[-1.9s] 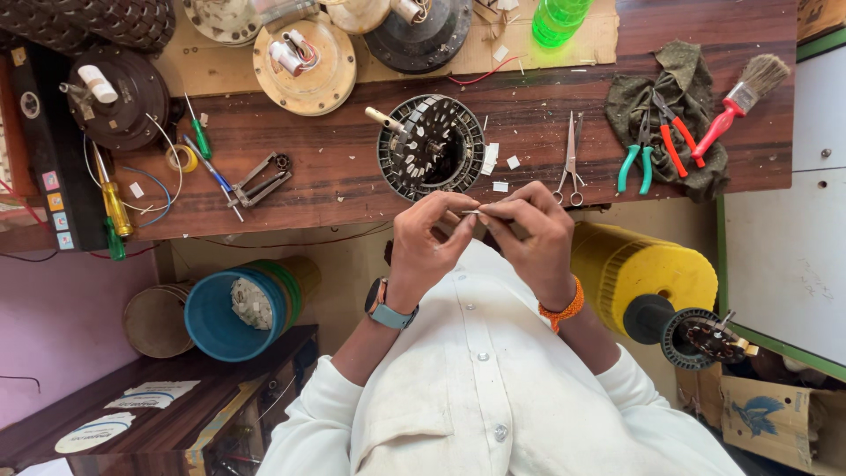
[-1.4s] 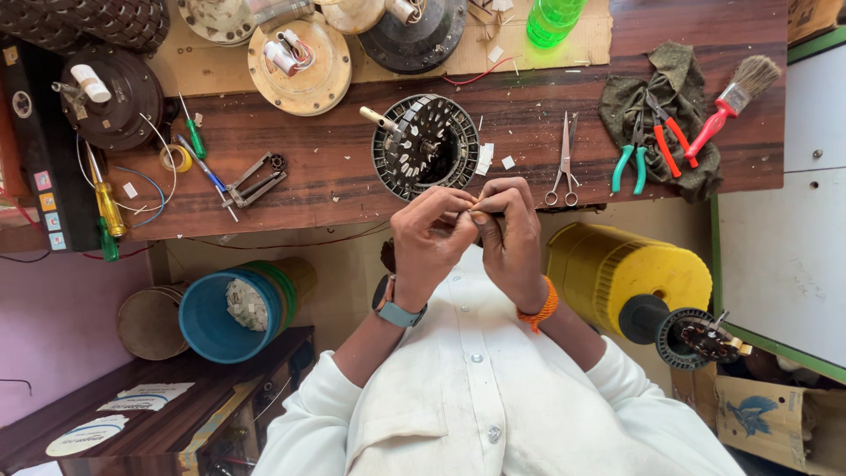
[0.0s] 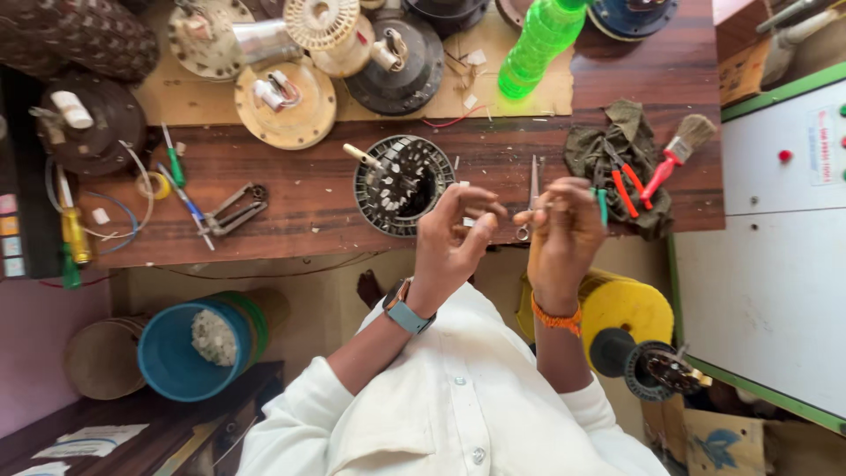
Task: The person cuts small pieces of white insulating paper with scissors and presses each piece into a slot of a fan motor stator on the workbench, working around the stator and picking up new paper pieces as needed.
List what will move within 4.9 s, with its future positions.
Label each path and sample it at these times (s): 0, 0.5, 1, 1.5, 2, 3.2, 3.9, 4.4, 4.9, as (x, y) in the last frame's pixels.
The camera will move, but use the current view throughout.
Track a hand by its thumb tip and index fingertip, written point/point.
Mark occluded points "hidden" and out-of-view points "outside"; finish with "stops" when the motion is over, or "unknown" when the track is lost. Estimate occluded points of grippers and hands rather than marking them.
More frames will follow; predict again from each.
small white insulating paper piece: (539, 206) (494, 206) (480, 210) (480, 221) (474, 219) (476, 238) (474, 234) (463, 228) (458, 216)
left hand: (488, 221)/(489, 205) (491, 217)/(480, 179) (476, 219)/(476, 204) (480, 228)/(477, 209) (470, 220)/(466, 211) (467, 242)/(471, 236) (465, 233)/(469, 229) (453, 230)/(460, 221) (453, 220)/(454, 216)
right hand: (557, 198)/(564, 182) (507, 210)/(521, 165) (487, 212)/(493, 208) (490, 229)/(493, 219) (480, 231)/(483, 221) (484, 234)/(484, 239) (479, 233)/(484, 227) (469, 229)/(471, 218) (462, 218)/(461, 214)

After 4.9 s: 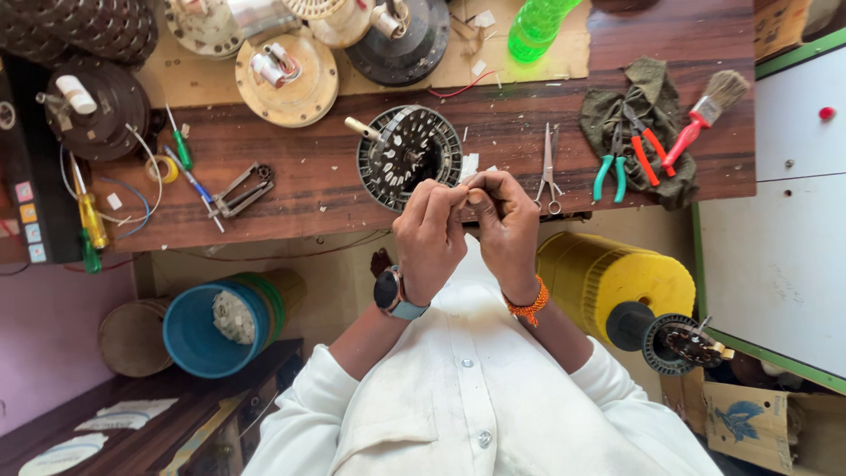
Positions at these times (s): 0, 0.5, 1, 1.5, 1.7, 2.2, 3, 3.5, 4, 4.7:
small white insulating paper piece: (467, 189) (472, 194) (474, 200) (475, 197) (478, 204) (467, 205) (449, 202) (466, 210) hidden hidden
left hand: (461, 193)/(461, 188) (466, 192)/(465, 185) (466, 192)/(462, 187) (467, 199)/(467, 191) (464, 201)/(466, 191) (462, 201)/(459, 194) (442, 195)/(444, 185) (455, 216)/(455, 207) (484, 340)/(493, 339) (457, 281)/(462, 266)
right hand: (471, 191)/(470, 186) (469, 200)/(477, 187) (471, 205)/(478, 189) (493, 199)/(478, 195) (493, 206)/(476, 195) (466, 207)/(472, 200) (470, 185)/(460, 177) (476, 210)/(478, 200) (478, 182)/(467, 179) (497, 155)/(483, 153)

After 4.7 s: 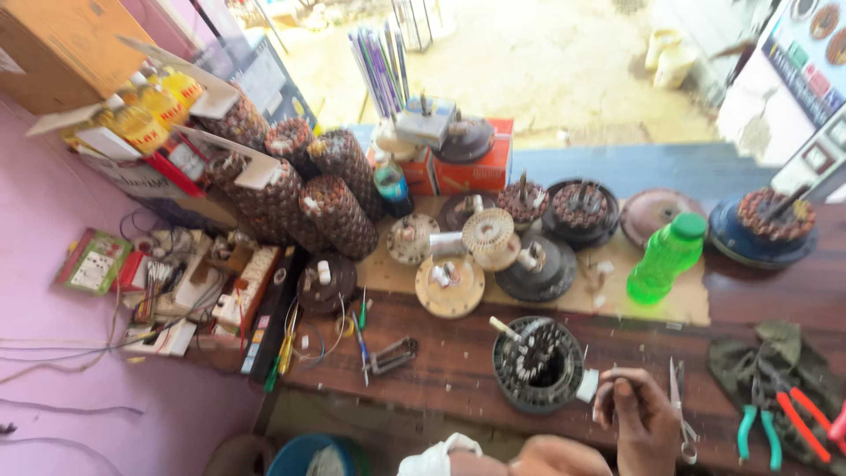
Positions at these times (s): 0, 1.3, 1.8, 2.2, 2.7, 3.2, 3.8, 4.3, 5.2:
steel scissors: (677, 407) (677, 407) (677, 407) (677, 407) (677, 407) (677, 407) (677, 407) (678, 425) (564, 437)
small white insulating paper piece: hidden hidden hidden hidden (589, 425) (565, 445) (547, 428) (549, 419) (547, 382)
left hand: outside/(584, 466) outside outside unknown
right hand: (619, 383)/(605, 379) outside unknown

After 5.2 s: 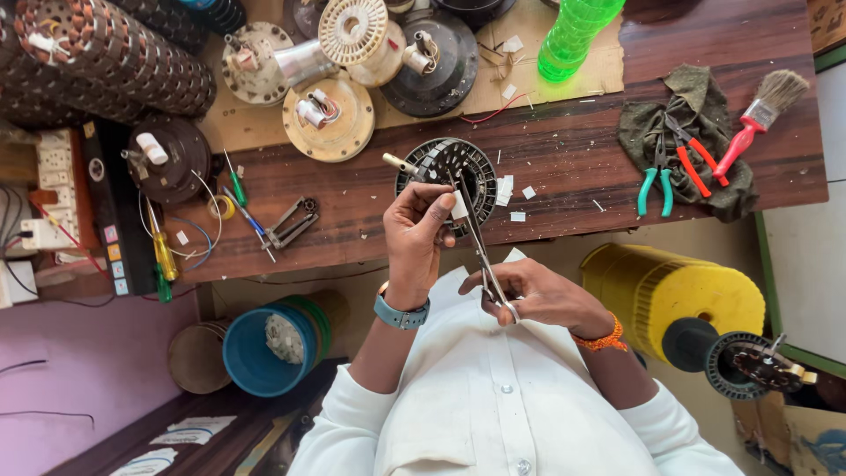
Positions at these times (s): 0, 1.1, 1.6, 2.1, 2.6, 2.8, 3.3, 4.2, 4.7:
steel scissors: (482, 258) (484, 250) (488, 250) (488, 246) (589, 199) stops
small white insulating paper piece: (457, 205) (453, 203) (456, 205) (455, 205) (435, 206) (441, 221) (463, 231) (481, 259) (477, 248)
left hand: (446, 198)/(448, 192) (443, 195)/(444, 192) (446, 197)/(445, 193) (447, 195)/(445, 193) (431, 212)/(425, 198) (436, 223)/(435, 218) (462, 235)/(457, 240) (485, 286)/(473, 269) (473, 252)/(464, 253)
right hand: (490, 326)/(467, 298) (497, 312)/(476, 299) (501, 314)/(484, 300) (500, 315)/(492, 300) (563, 220)/(595, 208) (574, 224)/(580, 218) (468, 232)/(470, 221) (484, 260)/(490, 257) (478, 250)/(487, 242)

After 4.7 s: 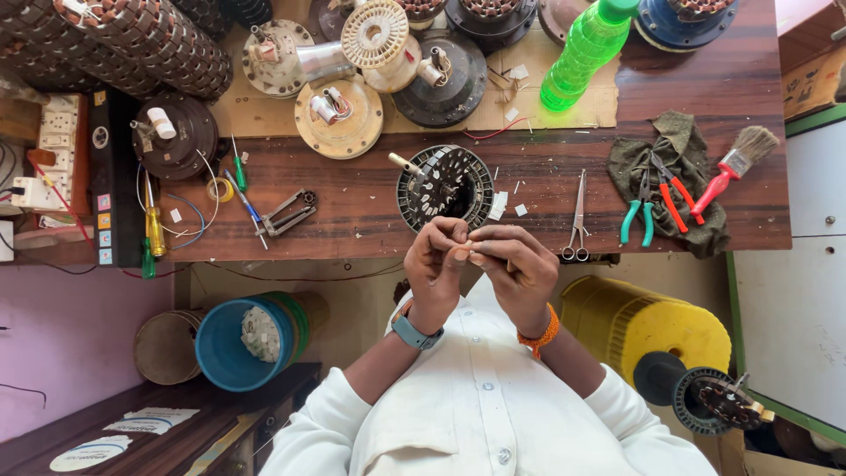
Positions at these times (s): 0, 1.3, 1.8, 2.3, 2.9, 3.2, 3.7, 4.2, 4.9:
small white insulating paper piece: (468, 247) (482, 191) hidden hidden hidden hidden hidden hidden hidden
small white insulating paper piece: (506, 232) (506, 232) (506, 232) (507, 236) (497, 261) (495, 268) (501, 278) (537, 278) (593, 278)
left hand: (464, 251)/(455, 251) (455, 175)/(438, 148) (457, 170)/(446, 146) (450, 175)/(437, 157) (490, 267)/(490, 248) (492, 268)/(492, 263) (498, 275)/(499, 273) (489, 263)/(492, 259) (531, 247)/(537, 243)
right hand: (469, 250)/(478, 243) (492, 198)/(485, 187) (539, 234)/(535, 230) (495, 245)/(504, 229) (504, 261)/(503, 256) (495, 272)/(506, 269) (510, 280)/(504, 274) (508, 282)/(517, 275) (607, 268)/(595, 266)

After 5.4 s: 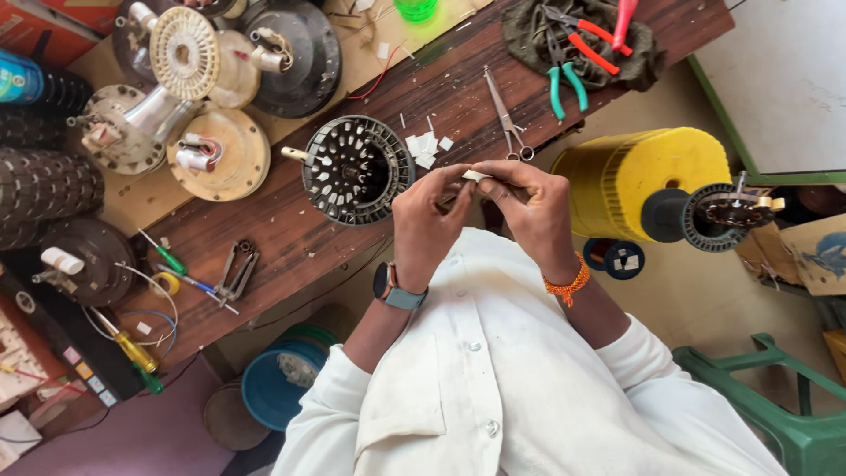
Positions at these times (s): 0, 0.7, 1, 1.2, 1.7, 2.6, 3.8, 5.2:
small white insulating paper piece: (475, 176) (471, 181) (462, 183) (462, 189) (461, 201) (457, 196) (459, 227) (442, 205)
left hand: (470, 185)/(464, 165) (467, 197)/(480, 183) (454, 180)/(450, 180) (456, 190)/(450, 190) (453, 205)/(458, 199) (447, 203)/(448, 190) (449, 228)/(446, 222) (435, 206)/(432, 197)
right hand: (482, 181)/(478, 166) (494, 176)/(470, 149) (469, 188)/(464, 166) (467, 194)/(469, 183) (465, 202)/(474, 195) (464, 197)/(464, 181) (462, 225)/(465, 212) (449, 209)/(455, 195)

